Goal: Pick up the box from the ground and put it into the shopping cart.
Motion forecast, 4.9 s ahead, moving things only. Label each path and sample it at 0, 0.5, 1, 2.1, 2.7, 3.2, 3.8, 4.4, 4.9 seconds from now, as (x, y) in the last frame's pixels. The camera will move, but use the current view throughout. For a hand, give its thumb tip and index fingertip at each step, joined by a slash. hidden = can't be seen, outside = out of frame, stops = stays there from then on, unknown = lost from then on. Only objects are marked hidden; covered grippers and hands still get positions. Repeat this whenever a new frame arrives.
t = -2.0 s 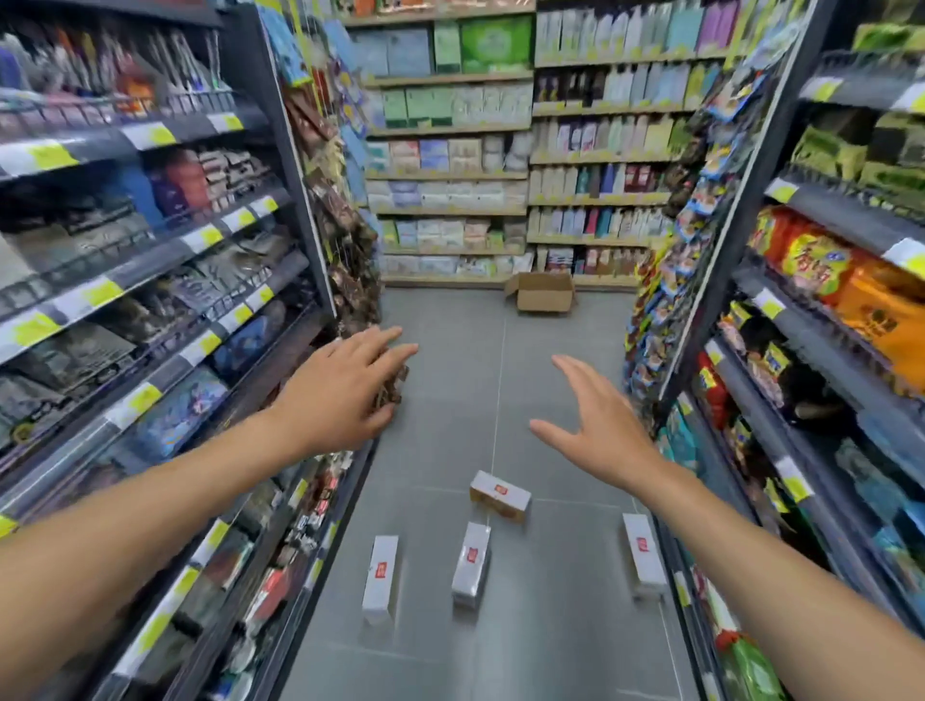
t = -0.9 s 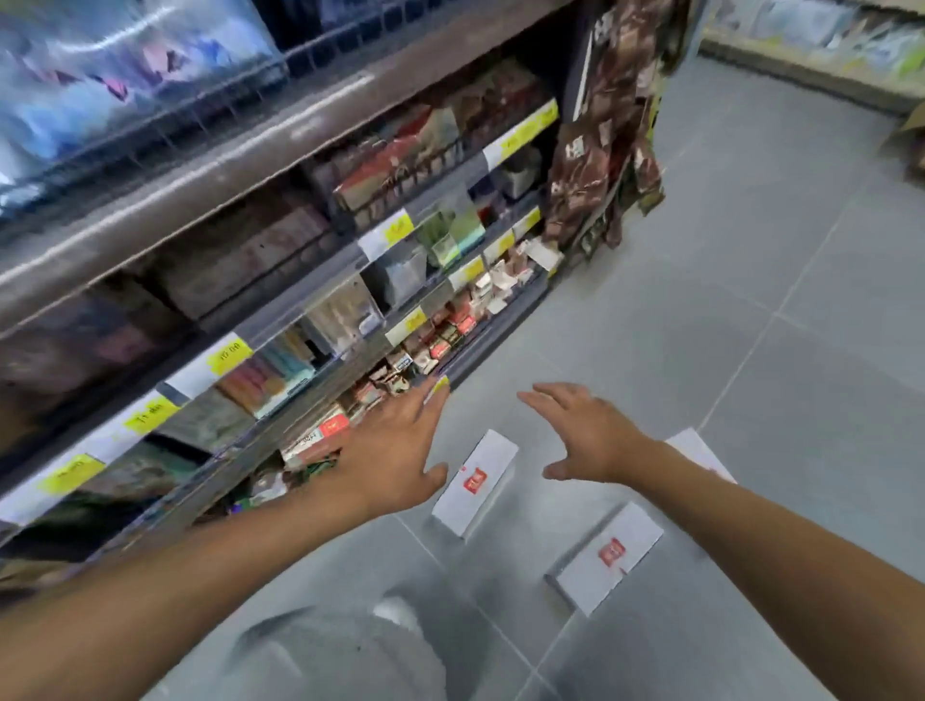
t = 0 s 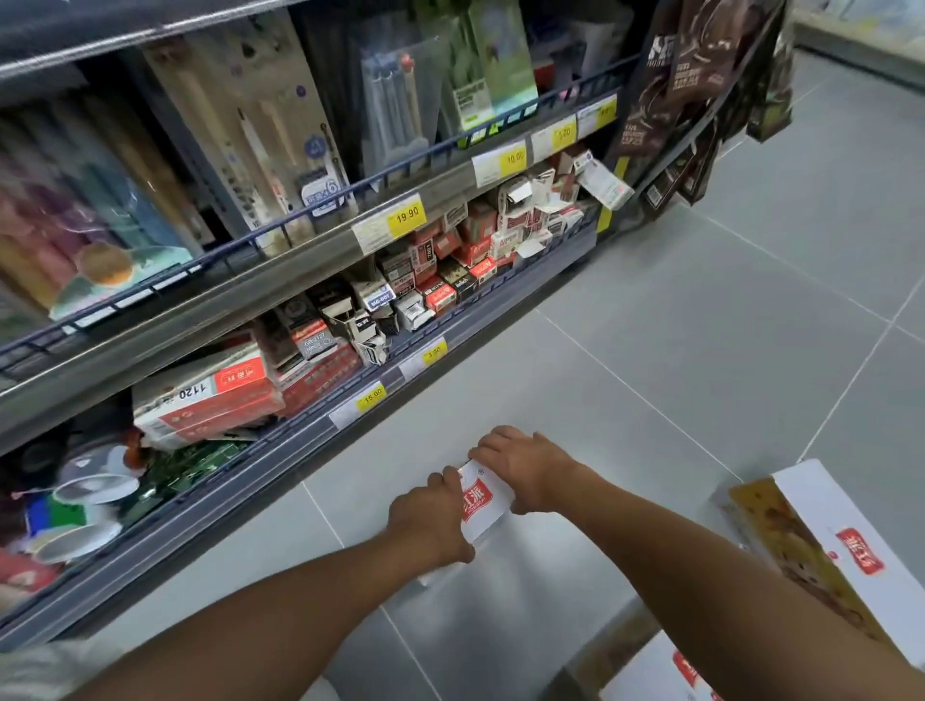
yellow and white snack box with red logo: (470, 513) (487, 320) hidden hidden hidden hidden hidden hidden hidden
left hand: (476, 550)/(451, 473) (456, 354)/(473, 249) unknown
right hand: (507, 500)/(474, 447) (569, 361)/(548, 238) unknown

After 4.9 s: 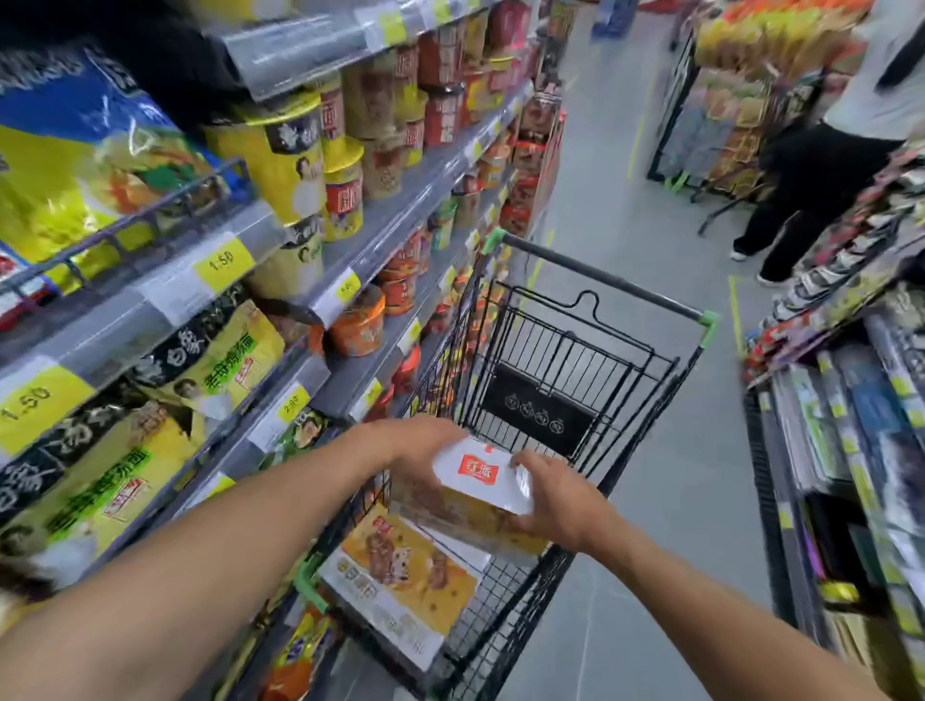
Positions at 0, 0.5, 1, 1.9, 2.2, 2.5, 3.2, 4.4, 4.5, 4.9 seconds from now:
yellow and white snack box with red logo: (474, 494) (459, 499) (448, 509) (451, 479) (436, 484) (436, 484) hidden hidden hidden hidden
left hand: (443, 483)/(463, 442) (436, 463)/(445, 455) (441, 452)/(444, 453) (454, 435)/(456, 404) (480, 336)/(480, 296) (470, 225)/(457, 150) unknown
right hand: (501, 520)/(510, 466) (483, 505)/(493, 475) (486, 490)/(481, 487) (470, 453)/(485, 422) (489, 321)/(514, 276) (495, 195)/(520, 106) unknown

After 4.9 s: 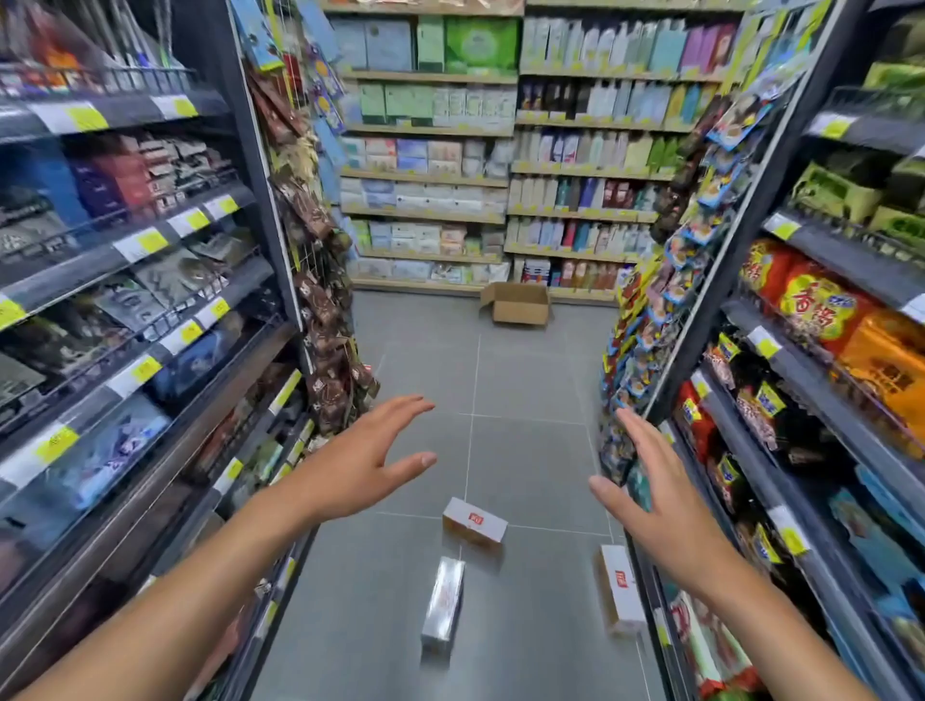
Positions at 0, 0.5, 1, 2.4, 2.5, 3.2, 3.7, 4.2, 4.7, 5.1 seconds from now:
yellow and white snack box with red logo: (474, 525) (474, 525) (474, 525) (478, 480) (480, 462) (479, 328) (490, 294) (505, 247) (688, 354) outside
left hand: (433, 454)/(435, 398) (415, 371)/(421, 340) (444, 423)/(448, 396) (462, 480)/(463, 460) (462, 460)/(464, 442) (459, 324)/(460, 306) unknown
right hand: (596, 478)/(617, 410) (488, 366)/(514, 342) (487, 432)/(506, 410) (490, 492)/(493, 469) (491, 474)/(495, 450) (493, 327)/(501, 313) unknown

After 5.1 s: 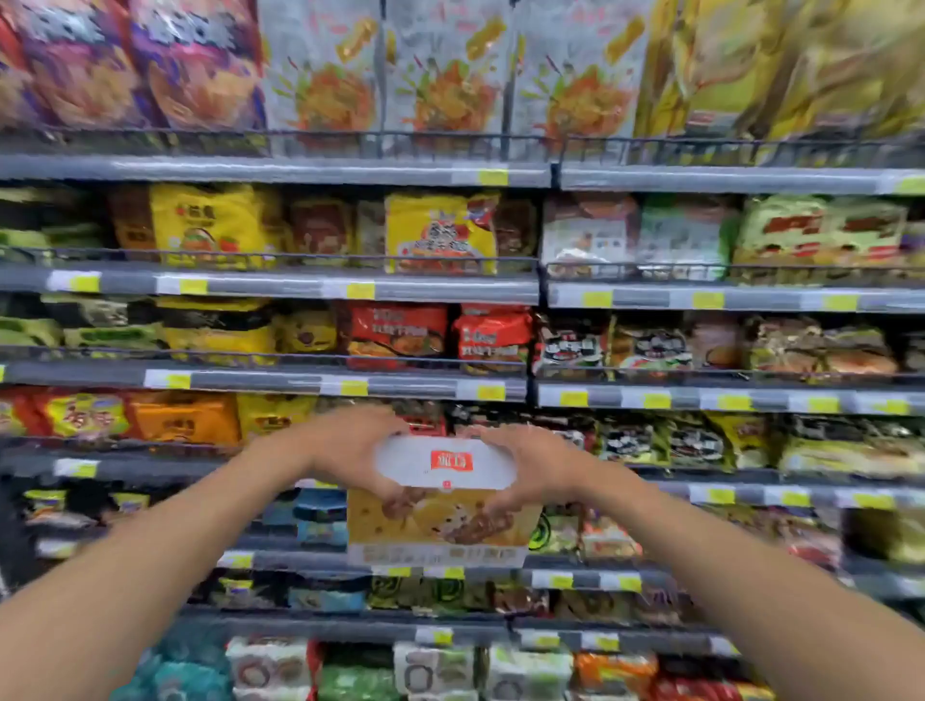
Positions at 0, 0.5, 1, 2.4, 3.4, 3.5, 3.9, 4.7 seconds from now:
yellow and white snack box with red logo: (444, 502) (831, 582) outside outside outside outside outside outside
left hand: (409, 496)/(416, 441) (824, 538)/(828, 495) outside outside outside outside outside outside
right hand: (477, 506)/(472, 428) (924, 603)/outside outside outside outside outside outside outside

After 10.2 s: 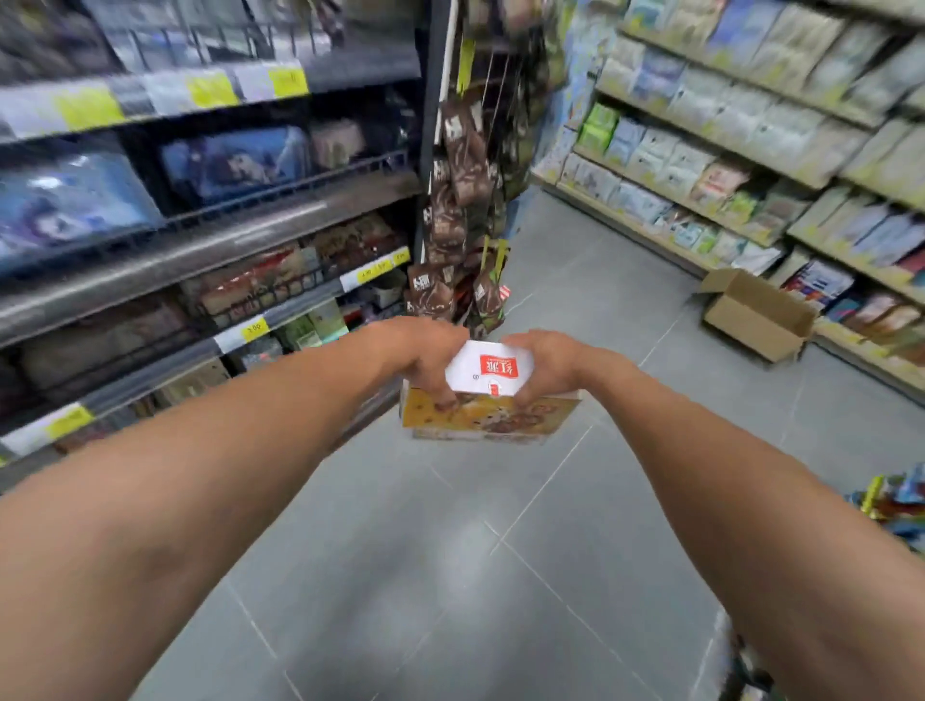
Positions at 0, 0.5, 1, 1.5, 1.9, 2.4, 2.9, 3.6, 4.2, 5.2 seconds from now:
yellow and white snack box with red logo: (488, 390) (922, 2) outside hidden hidden hidden hidden hidden hidden hidden
left hand: (448, 418)/(455, 364) (857, 11)/outside outside unknown
right hand: (513, 405)/(504, 347) (924, 58)/outside outside unknown

